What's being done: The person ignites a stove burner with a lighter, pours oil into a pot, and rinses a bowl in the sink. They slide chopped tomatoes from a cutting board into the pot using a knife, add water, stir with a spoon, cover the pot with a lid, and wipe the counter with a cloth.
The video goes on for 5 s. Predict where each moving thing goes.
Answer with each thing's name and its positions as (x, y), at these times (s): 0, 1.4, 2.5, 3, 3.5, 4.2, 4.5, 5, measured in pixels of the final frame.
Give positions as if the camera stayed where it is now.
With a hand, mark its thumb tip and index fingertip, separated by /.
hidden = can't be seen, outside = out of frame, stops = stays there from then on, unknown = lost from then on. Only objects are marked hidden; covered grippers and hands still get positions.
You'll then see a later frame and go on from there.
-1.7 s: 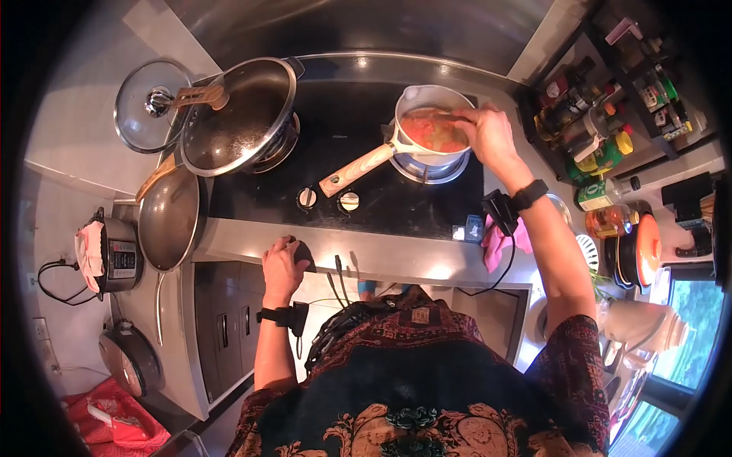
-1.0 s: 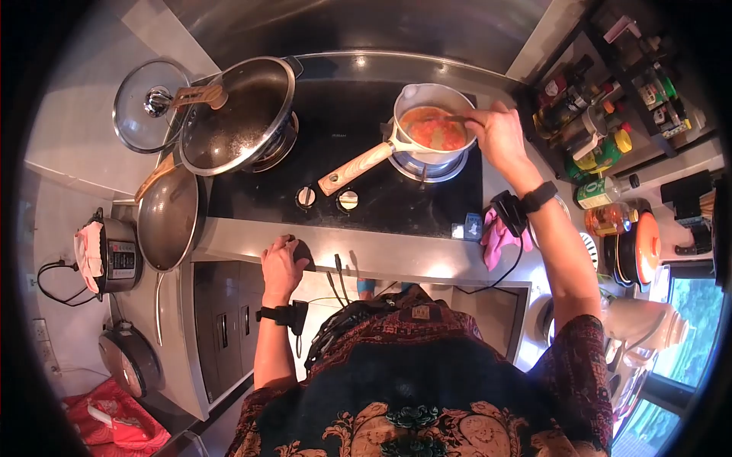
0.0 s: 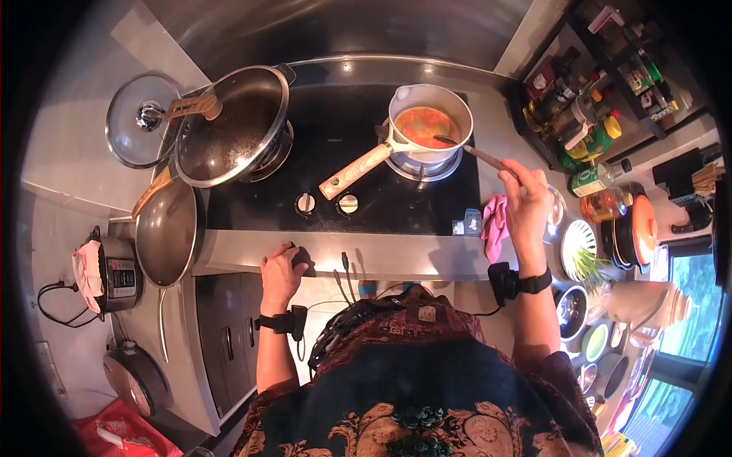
metal spoon with brown handle: (476, 152) (489, 153) (456, 112) (473, 137) (468, 125) (444, 158) (436, 152) (423, 141)
left hand: (304, 267)/(297, 250) (302, 270)/(298, 254) (305, 271)/(298, 256) (303, 272)/(297, 256) (304, 272)/(297, 258) (421, 174)/(446, 194) (437, 182)/(448, 189) (409, 159)/(422, 176)
right hand: (504, 177)/(506, 164) (513, 184)/(515, 172) (462, 118)/(462, 111) (487, 137)/(483, 127) (478, 124)/(478, 119) (449, 192)/(454, 172) (437, 222)/(444, 198) (559, 347)/(548, 348)

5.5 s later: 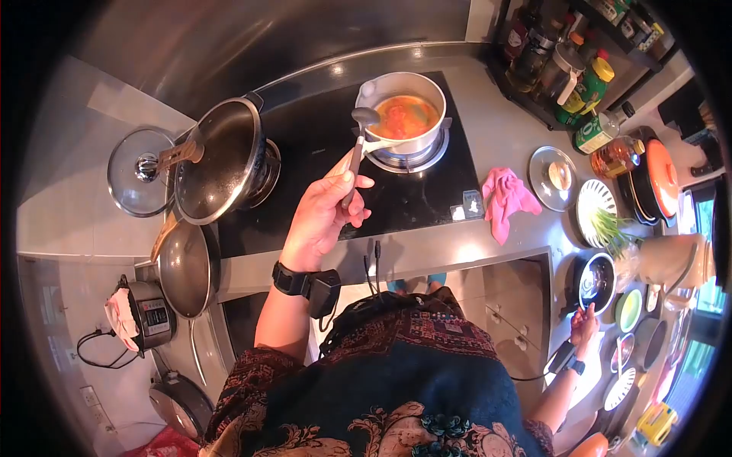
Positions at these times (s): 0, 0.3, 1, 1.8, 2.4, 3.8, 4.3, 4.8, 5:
metal spoon with brown handle: (358, 151) (358, 152) (344, 141) (369, 107) hidden (329, 119) (323, 137) (332, 134) (333, 134)
stainless steel bowl: (594, 283) (592, 282) (590, 243) (573, 200) (578, 189) (467, 70) (438, 65) (439, 60) (443, 56)
left hand: (348, 170)/(371, 183) (351, 171)/(373, 181) (334, 163)/(349, 186) (355, 99)/(354, 101) (381, 86)/(381, 88) (302, 138)/(299, 137) (296, 155)/(292, 153) (305, 151)/(300, 148) (306, 151)/(302, 147)
right hand: (595, 303)/(586, 308) (589, 306)/(585, 310) (595, 272)/(593, 281) (586, 237)/(581, 241) (592, 227)/(588, 231) (502, 82)/(501, 91) (472, 66)/(472, 75) (475, 62)/(477, 69) (479, 59)/(480, 64)

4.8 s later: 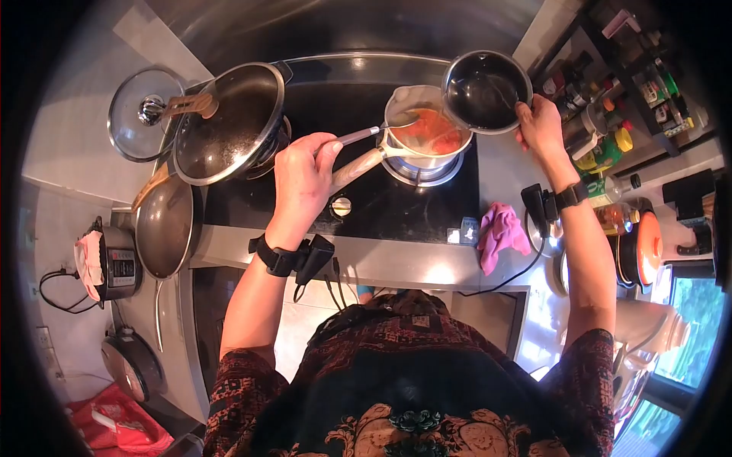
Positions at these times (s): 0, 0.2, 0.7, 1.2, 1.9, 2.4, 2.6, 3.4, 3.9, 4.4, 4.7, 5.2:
metal spoon with brown handle: (368, 133) (369, 132) (365, 130) (360, 135) (363, 137) (374, 130) (380, 135) (397, 140) (420, 122) (394, 125) stops
stainless steel bowl: (487, 91) (491, 89) (488, 82) (473, 84) (508, 98) (564, 278) (564, 318) (553, 345) stops
left hand: (337, 142)/(332, 136) (338, 141)/(333, 136) (335, 142)/(330, 138) (331, 145)/(326, 140) (333, 145)/(329, 142) (342, 132)/(337, 159) (353, 132)/(340, 158) (384, 140)/(363, 151) (416, 117)/(399, 121) (388, 115)/(366, 123) (383, 114)/(357, 130) (371, 118)/(346, 141)
right hand: (518, 104)/(517, 111) (522, 102)/(520, 107) (520, 94)/(519, 97) (510, 94)/(516, 73) (540, 123)/(537, 127) (567, 304)/(562, 312) (562, 341)/(556, 346) (527, 343)/(519, 338) (509, 320)/(507, 312) (503, 314)/(501, 305) (500, 307)/(497, 299) (497, 305)/(494, 296)

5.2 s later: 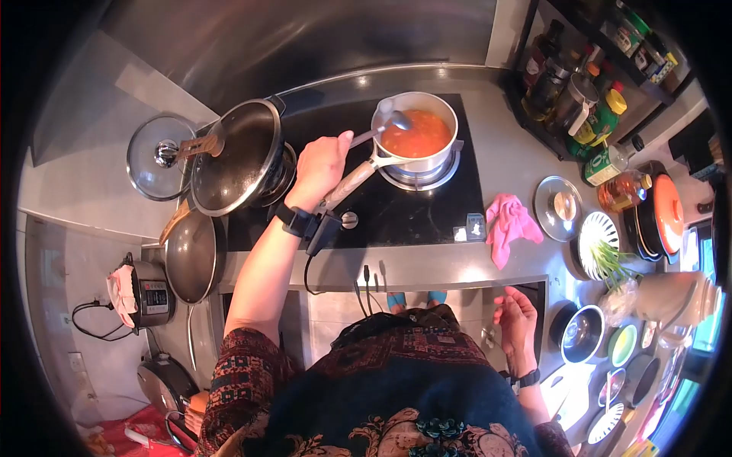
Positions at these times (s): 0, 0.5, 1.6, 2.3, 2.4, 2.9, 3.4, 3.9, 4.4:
metal spoon with brown handle: (371, 134) (371, 147) (380, 165) (371, 152) (373, 159) (385, 137) (385, 130) (423, 140) (560, 306)
left hand: (350, 134)/(335, 159) (349, 155)/(337, 168) (358, 187)/(346, 187) (362, 161)/(351, 169) (368, 160)/(357, 165) (379, 135)/(368, 131) (371, 131)/(363, 123) (382, 144)/(385, 161) (528, 313)/(520, 318)
right hand: (510, 297)/(506, 289) (517, 289)/(513, 282) (520, 333)/(519, 323) (492, 393)/(497, 383) (490, 396)/(495, 386) (495, 406)/(500, 398) (506, 418)/(510, 409) (558, 386)/(555, 378) (576, 356)/(570, 356)

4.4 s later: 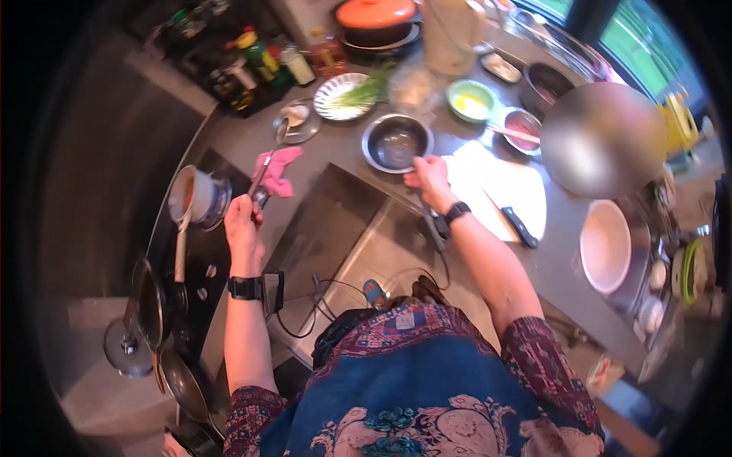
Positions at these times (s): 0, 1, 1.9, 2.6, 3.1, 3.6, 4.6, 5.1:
metal spoon with brown handle: (267, 165) (433, 165) (478, 185) (498, 192) stops
stainless steel bowl: (397, 143) (558, 275) (652, 277) (641, 254) (666, 240) (662, 241) (591, 239) (344, 228)
left hand: (244, 194)/(253, 201) (406, 164)/(407, 166) (466, 195)/(464, 183) (639, 249)/(638, 234) (664, 236)/(659, 224) (661, 238)/(656, 227) (587, 240)/(574, 209) (286, 280)/(285, 251)
right hand: (414, 158)/(414, 165) (559, 310)/(553, 313) (650, 295)/(646, 297) (665, 265)/(662, 265) (666, 265)/(665, 262) (665, 263)/(664, 262) (608, 263)/(603, 275) (387, 218)/(410, 238)

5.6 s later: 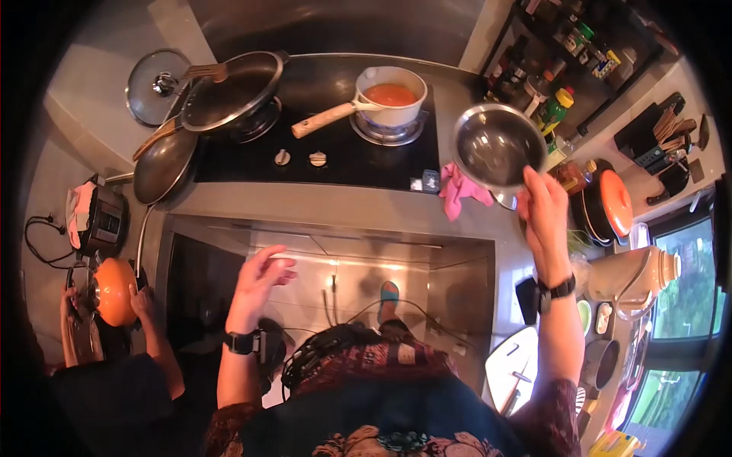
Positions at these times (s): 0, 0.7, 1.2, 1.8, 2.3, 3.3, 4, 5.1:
stainless steel bowl: (499, 146) (440, 61) (421, 56) (437, 56) (486, 121) stops
small glass lid with wooden knob: (508, 198) (508, 198) (508, 198) (508, 198) (508, 198) (508, 198) (507, 181) (504, 162)
left hand: (283, 262)/(284, 248) (279, 246)/(276, 237) (248, 240)/(248, 235) (241, 241)/(242, 237) (252, 232)/(251, 226) (278, 155)/(274, 149) (323, 121)/(316, 126) (323, 117)/(316, 120)
right hand: (528, 169)/(525, 184) (460, 66)/(460, 77) (438, 59)/(445, 72) (456, 62)/(455, 71) (499, 130)/(496, 138) (481, 184)/(479, 187) (515, 173)/(523, 173) (514, 153)/(520, 156)

